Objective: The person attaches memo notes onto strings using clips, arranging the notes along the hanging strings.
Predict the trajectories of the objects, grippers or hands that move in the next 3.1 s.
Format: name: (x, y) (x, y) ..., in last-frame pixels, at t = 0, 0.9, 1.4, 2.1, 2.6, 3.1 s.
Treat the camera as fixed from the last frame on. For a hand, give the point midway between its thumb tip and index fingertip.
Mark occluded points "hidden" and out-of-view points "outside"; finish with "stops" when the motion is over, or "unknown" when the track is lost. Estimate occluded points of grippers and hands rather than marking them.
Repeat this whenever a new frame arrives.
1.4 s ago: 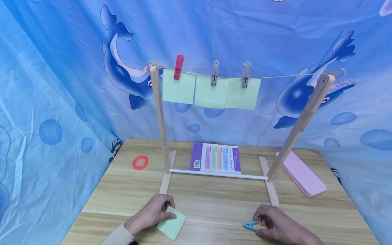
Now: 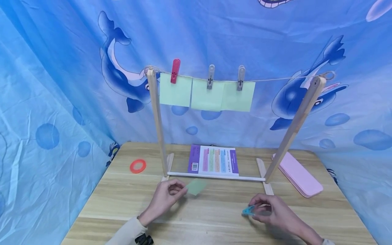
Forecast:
light green memo note: (196, 186) (210, 172) (219, 156) (237, 138) (249, 124) (258, 112)
teal plastic clip: (249, 211) (252, 193) (259, 168) (268, 135) (272, 110) (276, 87)
left hand: (183, 191) (198, 178) (206, 163) (223, 145) (235, 131) (242, 120)
right hand: (249, 214) (251, 192) (258, 171) (269, 135) (276, 107) (283, 79)

